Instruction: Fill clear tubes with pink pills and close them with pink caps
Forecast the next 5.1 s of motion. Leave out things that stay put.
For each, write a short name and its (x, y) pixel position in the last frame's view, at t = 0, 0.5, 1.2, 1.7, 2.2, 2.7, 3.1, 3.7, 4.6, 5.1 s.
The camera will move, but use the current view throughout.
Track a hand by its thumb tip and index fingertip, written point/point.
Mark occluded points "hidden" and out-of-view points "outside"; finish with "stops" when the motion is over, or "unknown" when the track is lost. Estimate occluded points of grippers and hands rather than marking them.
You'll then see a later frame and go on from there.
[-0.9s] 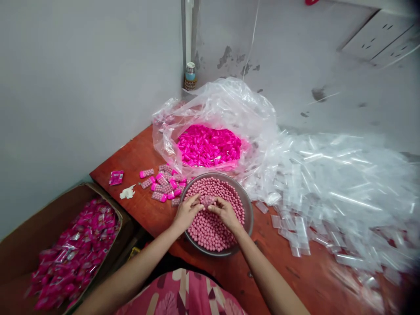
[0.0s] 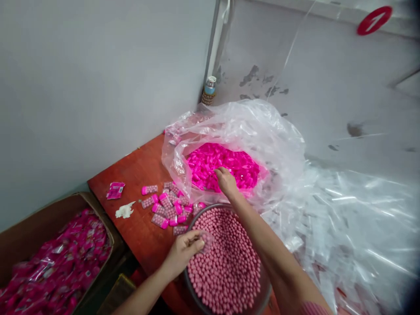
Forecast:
clear plastic tube: (204, 238) (203, 225) (228, 274) (233, 274) (238, 280) (237, 277) (195, 214) hidden hidden hidden
pink cap: hidden hidden (236, 276) (244, 272) (245, 277) (241, 272) (201, 214) hidden hidden hidden
clear plastic tube: hidden hidden hidden hidden hidden hidden (283, 254) (249, 245) (228, 252) (224, 250)
left hand: (204, 242)/(208, 233) (201, 228)/(206, 221) (231, 276)/(239, 272) (237, 275)/(240, 261) (237, 277)/(243, 266) (236, 271)/(241, 261) (196, 222)/(194, 209) (216, 245)/(216, 232) (224, 254)/(226, 246) (218, 248)/(224, 241)
right hand: (218, 175)/(213, 171) (218, 173)/(217, 168) (239, 285)/(236, 280) (266, 295)/(258, 273) (265, 286)/(254, 272) (249, 271)/(238, 263) (288, 257)/(283, 248) (259, 251)/(251, 241) (231, 262)/(231, 244) (230, 259)/(227, 252)

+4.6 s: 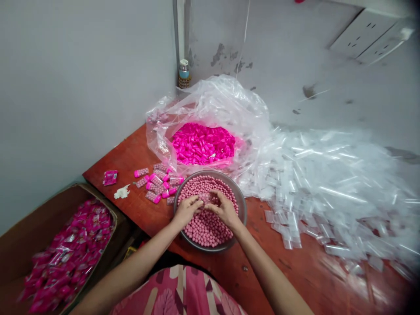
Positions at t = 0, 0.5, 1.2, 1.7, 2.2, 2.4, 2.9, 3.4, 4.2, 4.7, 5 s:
clear plastic tube: (206, 199) (203, 199) (194, 184) (202, 189) (212, 205) (215, 213) (211, 207) (178, 182) hidden hidden hidden
pink cap: hidden hidden hidden (205, 183) (217, 203) (222, 214) (212, 197) (181, 173) hidden hidden hidden
clear plastic tube: hidden hidden hidden hidden hidden hidden hidden (249, 207) (227, 199) (203, 195) (205, 197)
left hand: (203, 201)/(206, 198) (198, 198)/(203, 194) (191, 185)/(195, 182) (204, 189)/(208, 187) (215, 207)/(215, 214) (217, 213)/(218, 218) (211, 201)/(213, 196) (176, 178)/(172, 172) (187, 196)/(190, 189) (186, 199)/(189, 190) (203, 199)/(207, 195)
right hand: (208, 204)/(207, 193) (207, 203)/(205, 200) (226, 139)/(223, 138) (212, 190)/(207, 183) (220, 212)/(214, 198) (223, 217)/(214, 198) (207, 213)/(215, 192) (246, 207)/(248, 198) (236, 202)/(230, 199) (205, 199)/(203, 196) (208, 201)/(208, 195)

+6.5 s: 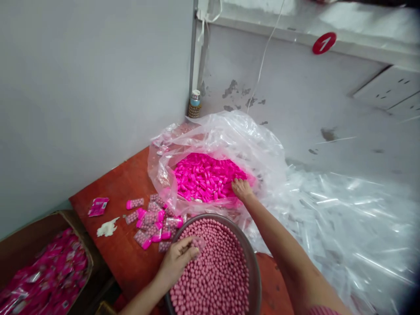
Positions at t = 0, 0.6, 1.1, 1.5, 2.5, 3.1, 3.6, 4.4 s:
clear plastic tube: (198, 244) (213, 266) (230, 306) (220, 294) hidden hidden hidden hidden
pink cap: hidden (219, 259) (239, 304) (225, 280) hidden hidden hidden hidden
clear plastic tube: hidden hidden hidden hidden (314, 311) (286, 310) (216, 250) (213, 271)
left hand: (197, 247)/(201, 239) (217, 273)/(222, 272) outside (221, 289)/(225, 278) (172, 237)/(171, 223) outside/(255, 295) (190, 281)/(196, 265) (207, 272)/(212, 258)
right hand: (236, 184)/(233, 184) (229, 276)/(217, 257) outside/(238, 292) outside/(229, 272) (319, 313)/(318, 307) outside/(290, 309) (218, 254)/(213, 254) (220, 282)/(217, 258)

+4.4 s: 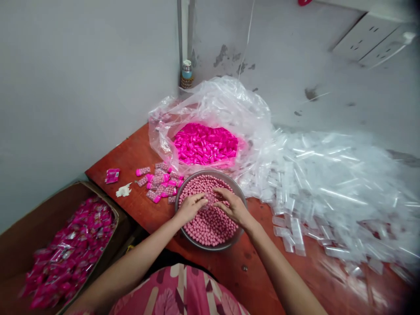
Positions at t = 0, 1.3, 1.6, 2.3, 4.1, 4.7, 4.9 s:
clear plastic tube: (211, 199) (199, 185) (199, 181) (211, 202) hidden hidden hidden
pink cap: hidden hidden (226, 150) (215, 197) hidden hidden hidden
clear plastic tube: hidden hidden hidden hidden (292, 236) (225, 194) (204, 194)
left hand: (207, 200)/(210, 194) (196, 183)/(200, 182) (198, 183)/(201, 180) (215, 203)/(217, 208) unknown
right hand: (216, 203)/(213, 190) (223, 149)/(227, 150) (224, 148)/(226, 149) (221, 205)/(217, 200) (294, 239)/(296, 233) (229, 198)/(224, 197) (207, 197)/(204, 199)

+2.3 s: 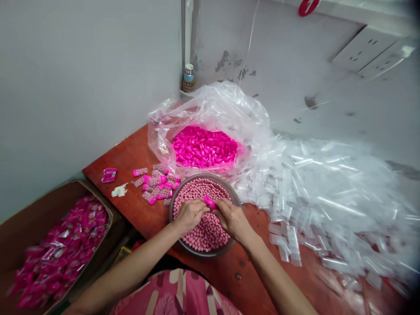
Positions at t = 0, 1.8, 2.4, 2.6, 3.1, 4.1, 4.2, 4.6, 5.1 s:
clear plastic tube: hidden (287, 246) (221, 199) (199, 198) (199, 202) (195, 197) (193, 196) (190, 189) (187, 186)
right hand: (215, 210)/(211, 205) (289, 248)/(292, 242) (224, 203)/(219, 202) (202, 201)/(199, 203) (198, 207)/(199, 200) (206, 182)/(206, 183) (204, 164)/(203, 165) (196, 150)/(194, 151) (199, 153)/(197, 154)

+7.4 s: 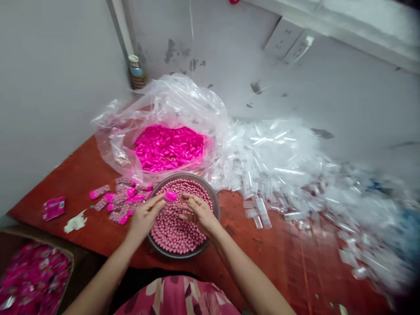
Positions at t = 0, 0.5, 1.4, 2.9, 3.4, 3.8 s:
clear plastic tube: hidden (251, 208) (194, 218) (180, 206) (166, 198) (168, 200)
left hand: (162, 203)/(163, 195) (157, 209)/(156, 199) (194, 221)/(198, 214) (175, 211)/(178, 203) (162, 201)/(166, 193) (167, 203)/(170, 195)
right hand: (191, 201)/(186, 198) (254, 206)/(255, 203) (197, 225)/(193, 210) (189, 205)/(185, 202) (182, 206)/(180, 209) (175, 197)/(170, 194)

